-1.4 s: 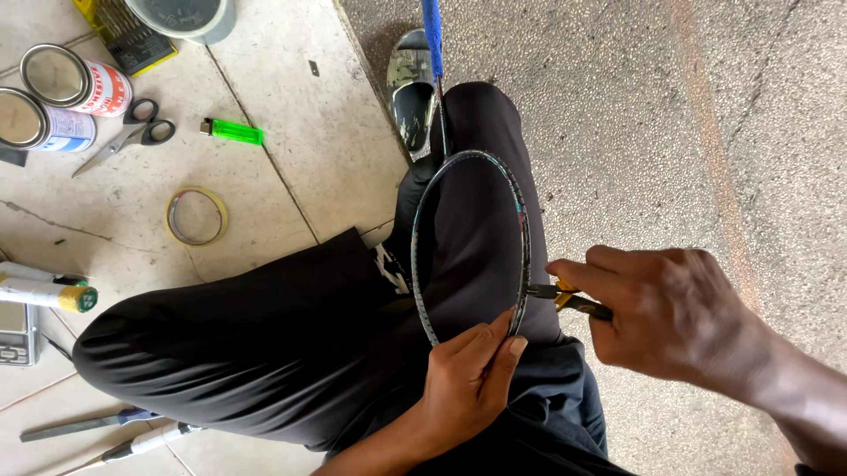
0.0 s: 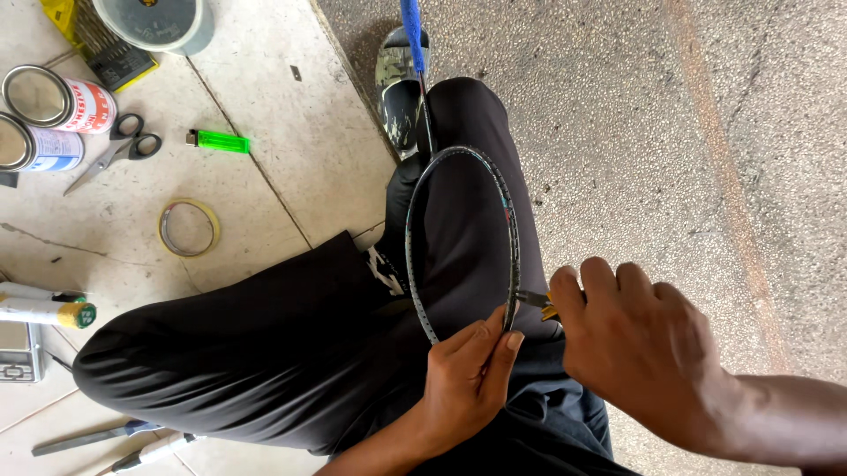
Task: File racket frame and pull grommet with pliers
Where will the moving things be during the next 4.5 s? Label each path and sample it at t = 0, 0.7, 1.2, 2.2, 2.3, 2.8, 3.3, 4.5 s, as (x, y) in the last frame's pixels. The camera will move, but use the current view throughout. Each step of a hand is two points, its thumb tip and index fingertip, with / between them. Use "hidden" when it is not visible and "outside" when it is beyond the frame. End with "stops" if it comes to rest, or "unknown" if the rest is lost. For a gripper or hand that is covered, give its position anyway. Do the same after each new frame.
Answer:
unstrung badminton racket with blue grip: (458, 209) (455, 204) (458, 207) (456, 207) (457, 205) (453, 207) (458, 212) (436, 192)
pliers with yellow and black handles: (545, 304) (542, 302) (545, 288) (542, 297) (536, 295) (540, 279) (540, 283) (512, 259)
left hand: (513, 336)/(515, 301) (504, 338)/(508, 314) (509, 337)/(510, 301) (507, 338)/(507, 302) (502, 338)/(505, 304) (498, 339)/(501, 304) (509, 339)/(511, 302) (456, 332)/(466, 296)
right hand: (601, 301)/(583, 304) (558, 323)/(554, 328) (589, 293)/(581, 293) (549, 308)/(561, 315) (550, 323)/(552, 324) (580, 276)/(571, 272) (587, 279)/(577, 287) (527, 292)/(501, 286)

